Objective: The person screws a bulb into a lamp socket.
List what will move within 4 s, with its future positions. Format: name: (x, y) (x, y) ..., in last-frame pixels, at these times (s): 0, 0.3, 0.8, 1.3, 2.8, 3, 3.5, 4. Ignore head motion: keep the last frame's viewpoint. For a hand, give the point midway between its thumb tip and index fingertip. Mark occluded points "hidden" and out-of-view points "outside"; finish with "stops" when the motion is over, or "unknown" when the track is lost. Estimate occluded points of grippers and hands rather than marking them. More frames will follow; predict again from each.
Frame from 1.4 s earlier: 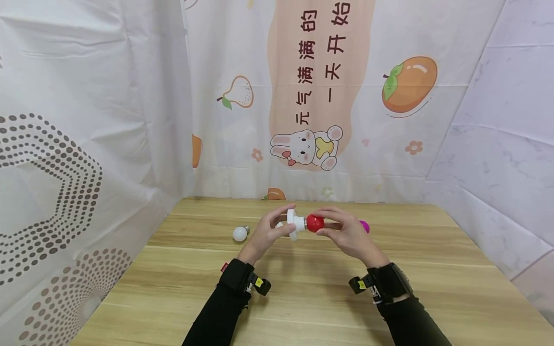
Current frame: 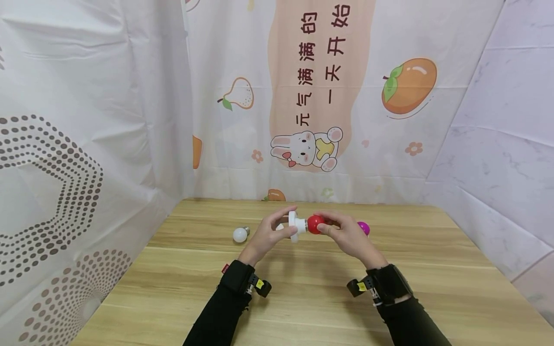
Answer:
red light bulb: (316, 224) (315, 224) (313, 223) (314, 224) (315, 224) (314, 222) (316, 219) (312, 208)
right hand: (321, 222) (319, 222) (318, 226) (318, 228) (318, 225) (320, 219) (313, 234) (309, 231)

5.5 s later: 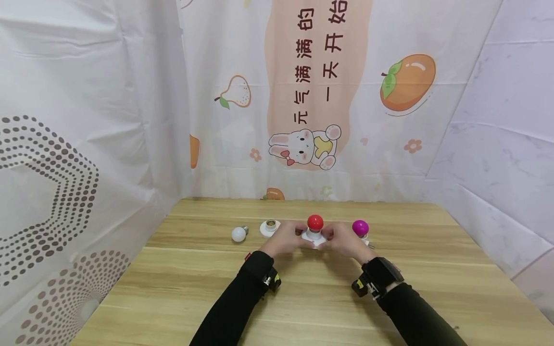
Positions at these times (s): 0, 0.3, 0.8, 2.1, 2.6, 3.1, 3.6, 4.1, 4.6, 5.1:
white lamp socket: (270, 228) (270, 228) (270, 228) (270, 228) (270, 228) (275, 228) (279, 228) (279, 230) (280, 230) (290, 223)
left hand: (321, 242) (321, 248) (319, 251) (314, 251) (311, 251) (298, 229) (286, 226) (283, 234) (285, 234) (297, 224)
right hand: (326, 248) (329, 254) (328, 256) (329, 252) (329, 251) (329, 251) (329, 251) (329, 251) (330, 252) (335, 241)

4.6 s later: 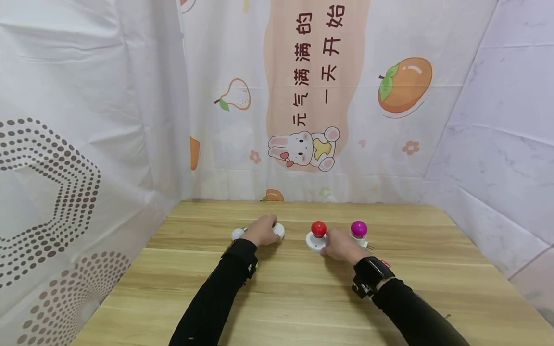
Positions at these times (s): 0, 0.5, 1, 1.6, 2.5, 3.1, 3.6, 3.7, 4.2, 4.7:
white lamp socket: (279, 230) (289, 223) (298, 220) (300, 224) (303, 219) (307, 215) (309, 216) (310, 216) (315, 213) (318, 213)
left hand: (285, 235) (297, 225) (307, 220) (309, 223) (306, 222) (312, 223) (315, 225) (315, 226) (302, 225) (270, 219)
right hand: (329, 252) (334, 241) (312, 225) (309, 226) (315, 222) (319, 214) (321, 212) (321, 212) (327, 210) (330, 208)

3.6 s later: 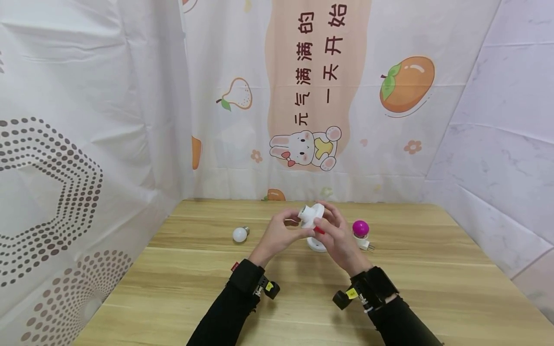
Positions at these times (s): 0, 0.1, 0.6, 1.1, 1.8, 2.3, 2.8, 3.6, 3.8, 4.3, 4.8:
white lamp socket: (311, 215) (312, 215) (316, 213) (319, 212) (320, 213) (319, 213) (320, 213) (322, 212) (322, 212) (320, 213) (318, 216)
white light bulb: (240, 235) (240, 235) (240, 235) (243, 233) (248, 230) (250, 230) (262, 217) (281, 209) (283, 208) (288, 210) (292, 213)
left hand: (316, 225) (316, 225) (303, 225) (271, 218) (254, 235) (254, 231) (267, 216) (290, 209) (292, 208) (295, 210) (299, 214)
right hand: (323, 212) (323, 212) (329, 209) (332, 208) (332, 208) (331, 209) (331, 209) (334, 208) (333, 208) (330, 210) (327, 212)

